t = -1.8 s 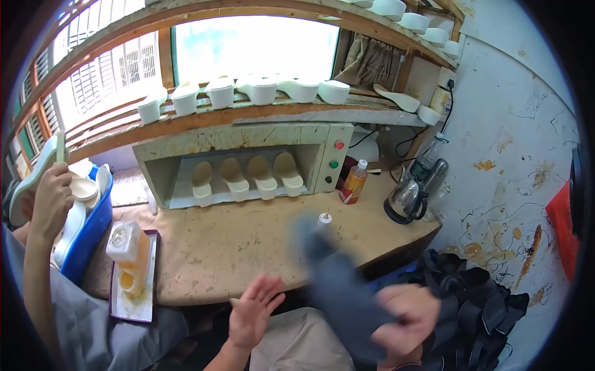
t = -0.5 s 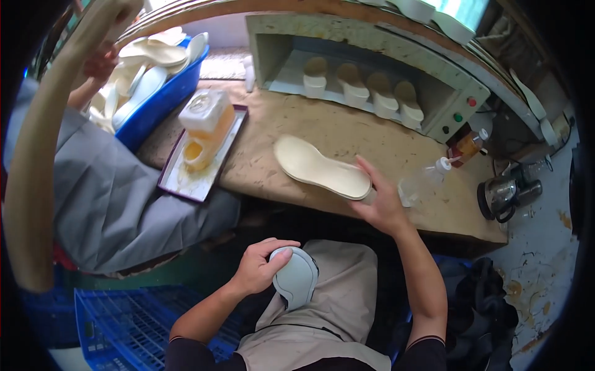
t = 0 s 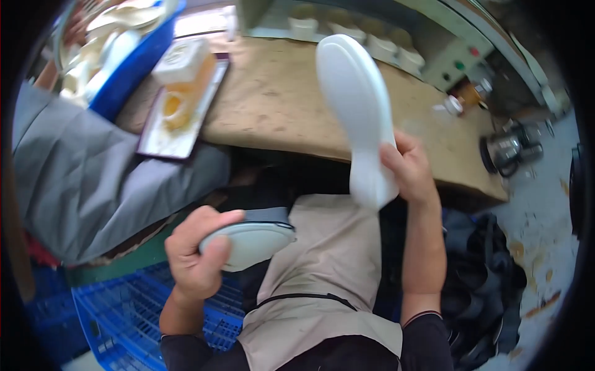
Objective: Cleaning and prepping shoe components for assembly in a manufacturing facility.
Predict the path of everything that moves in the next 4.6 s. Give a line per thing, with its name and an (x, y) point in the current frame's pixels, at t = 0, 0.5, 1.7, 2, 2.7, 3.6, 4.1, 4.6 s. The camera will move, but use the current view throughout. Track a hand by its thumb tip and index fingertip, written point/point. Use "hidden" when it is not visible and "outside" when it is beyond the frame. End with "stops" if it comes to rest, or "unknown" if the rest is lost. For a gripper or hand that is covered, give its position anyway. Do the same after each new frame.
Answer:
black shoe upper with pale insole: (249, 238) (324, 219) (290, 220) (320, 201) (328, 215) (316, 226) (317, 236) (314, 233)
white wedge shoe sole: (360, 121) (368, 213) (317, 226) (320, 229) (328, 240) (338, 234) (337, 233) (332, 229)
left hand: (237, 245)/(250, 221) (300, 198)/(307, 194) (283, 198)/(297, 201) (289, 202)/(304, 205) (298, 221)/(311, 208) (305, 201)/(317, 199) (312, 206)/(324, 206) (312, 203)/(322, 201)
right hand: (370, 154)/(363, 128) (386, 224)/(370, 209) (328, 227)/(325, 223) (331, 230)/(332, 228) (352, 250)/(340, 240) (340, 252)/(336, 225) (340, 248)/(335, 232) (334, 245)/(331, 228)

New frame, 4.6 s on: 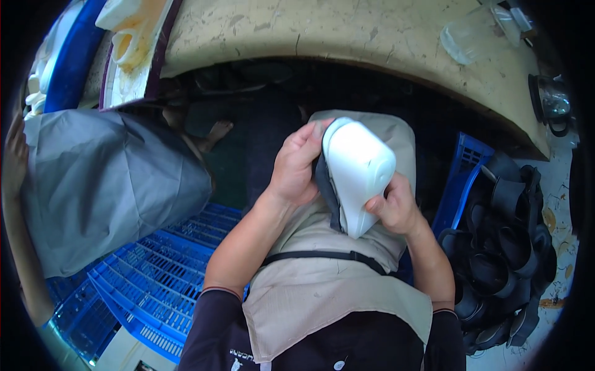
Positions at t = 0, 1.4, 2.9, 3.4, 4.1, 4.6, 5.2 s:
black shoe upper with pale insole: (325, 181) (328, 176) (442, 111) (359, 150) (346, 174) (339, 168) (333, 174)
white wedge shoe sole: (357, 174) (360, 166) (394, 88) (319, 135) (318, 161) (311, 158) (308, 162)
left hand: (320, 128)/(340, 123) (334, 179)/(334, 134) (372, 144)/(339, 71) (330, 138)/(310, 110) (318, 158)/(309, 141) (310, 160)/(299, 139) (307, 161)/(299, 144)
right hand: (360, 207)/(355, 170) (352, 209)/(348, 162) (430, 216)/(419, 99) (368, 195)/(384, 158) (345, 180)/(341, 171) (336, 205)/(335, 182) (314, 220)/(323, 188)

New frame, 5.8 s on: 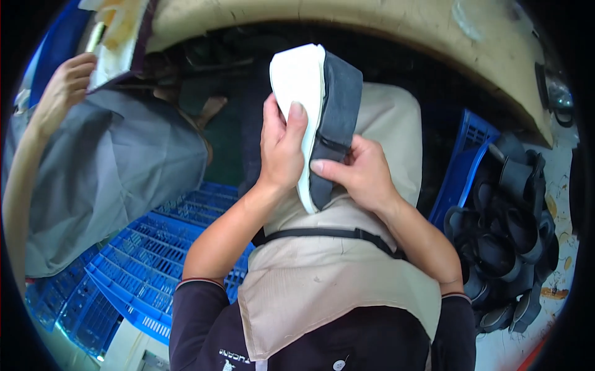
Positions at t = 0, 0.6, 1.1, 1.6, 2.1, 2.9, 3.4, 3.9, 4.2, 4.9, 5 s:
black shoe upper with pale insole: (336, 125) (402, 56) (372, 56) (250, 113) (237, 111) (245, 124) (241, 130) (251, 136) (256, 126) (288, 41) (293, 43)
white wedge shoe sole: (301, 111) outside outside outside (256, 16) (242, 56) (246, 71) (253, 78) (263, 67) hidden hidden
clear needle-tip bottle: (476, 17) (476, 17) (476, 17) (483, 18) (411, 89) (423, 99) (416, 99) (419, 88) (426, 93) (514, 27) (506, 18)
left hand: (296, 105)/(289, 90) (386, 74)/(345, 0) (357, 74)/outside (242, 127)/(221, 3) (228, 116)/(216, 41) (238, 122)/(220, 57) (239, 129)/(231, 62) (242, 135)/(237, 75) (253, 132)/(244, 71) (289, 28)/outside (301, 22)/outside
right hand: (322, 167)/(323, 148) (441, 89)/(453, 20) unknown

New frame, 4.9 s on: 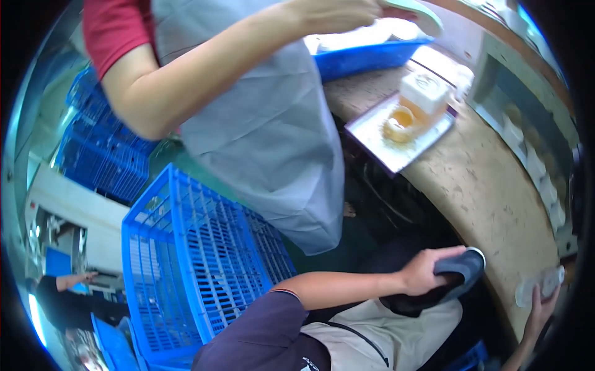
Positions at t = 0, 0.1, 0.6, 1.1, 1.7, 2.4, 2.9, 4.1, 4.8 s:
black shoe upper with pale insole: (444, 284) (444, 283) (445, 304) (421, 305) (415, 312) (417, 364) (427, 353) (422, 327) (425, 320)
white wedge shoe sole: (478, 253) (479, 251) (462, 282) (436, 285) (439, 289) (425, 350) (437, 344) hidden hidden
left hand: (447, 282)/(462, 248) (449, 282)/(462, 248) (434, 308)/(448, 282) (408, 297)/(435, 286) (424, 297)/(433, 289) (420, 362)/(423, 355) (430, 342)/(430, 341) (417, 338)/(428, 310) (439, 294)/(426, 301)
right hand: (541, 289)/(554, 275) (543, 283)/(552, 272) (448, 308)/(474, 291) (433, 311)/(441, 289) (432, 305)/(440, 297) outside/(422, 364) (439, 352)/(434, 350) (444, 298)/(447, 289) (411, 336)/(436, 307)

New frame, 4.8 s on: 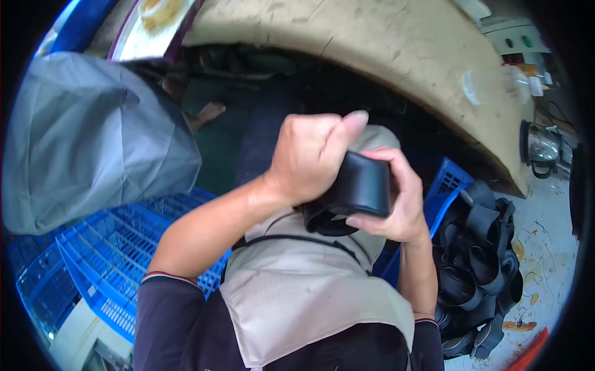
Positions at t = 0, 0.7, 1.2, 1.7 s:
black shoe upper with pale insole: (351, 190) (369, 232) (391, 298) hidden
left hand: (350, 138)/(335, 157) (382, 251)/(418, 146) (428, 321)/(488, 211) unknown
right hand: (343, 226)/(357, 162) (360, 261)/(418, 106) (384, 300)/(459, 140) unknown

